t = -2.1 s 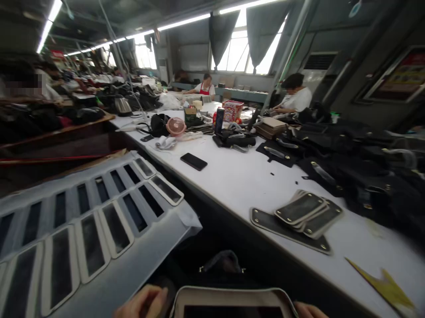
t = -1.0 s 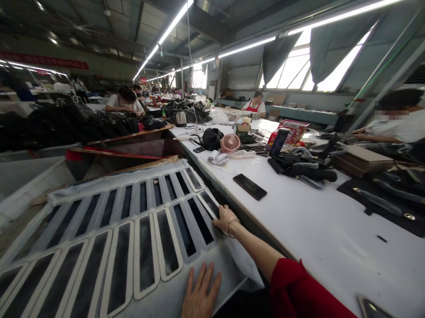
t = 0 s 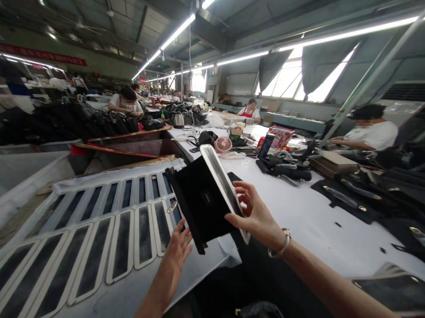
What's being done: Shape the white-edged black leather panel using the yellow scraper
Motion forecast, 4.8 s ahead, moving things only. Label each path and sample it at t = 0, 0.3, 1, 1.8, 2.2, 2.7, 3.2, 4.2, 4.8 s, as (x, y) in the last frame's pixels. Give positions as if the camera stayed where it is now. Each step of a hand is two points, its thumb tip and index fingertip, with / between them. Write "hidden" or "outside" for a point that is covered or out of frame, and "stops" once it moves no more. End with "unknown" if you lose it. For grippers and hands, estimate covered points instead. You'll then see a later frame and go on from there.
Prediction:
white-edged black leather panel with lining: (222, 189) (267, 243) outside outside outside outside outside outside outside
black handbag body with handle: (259, 312) (259, 312) (259, 312) outside outside outside outside outside outside
right hand: (227, 215)/(233, 185) (295, 309)/(289, 244) outside outside outside outside outside outside outside

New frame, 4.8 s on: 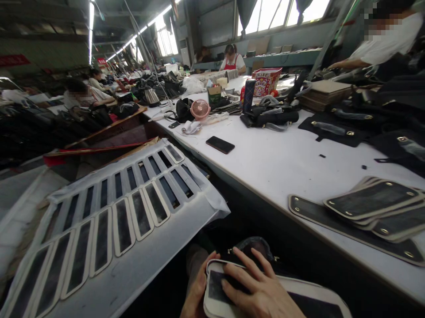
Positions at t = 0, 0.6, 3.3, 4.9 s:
white-edged black leather panel with lining: (274, 299) (278, 297) (282, 294) (292, 304)
black handbag body with handle: (254, 252) (258, 248) (278, 267) (263, 250)
left hand: (202, 274)/(213, 257) (208, 272)/(216, 257) (320, 313)/(340, 317) (327, 292)/(344, 307)
right hand: (232, 302)/(219, 279) (227, 297)/(222, 279) (344, 304)/(317, 300) outside

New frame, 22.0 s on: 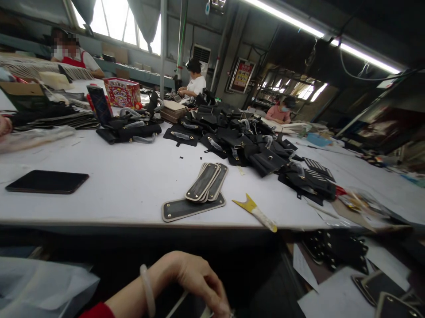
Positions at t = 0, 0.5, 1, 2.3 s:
white-edged black leather panel with lining: (188, 307) (183, 315) (189, 314) (188, 314)
black handbag body with handle: (205, 313) outside (220, 311) (211, 312)
yellow scraper: (256, 212) (253, 212) (240, 306) (224, 289)
left hand: outside/(221, 311) outside/(225, 301) outside/(223, 281) outside/(220, 264)
right hand: (208, 274)/(208, 265) (259, 224)/(252, 212) outside (223, 302)/outside

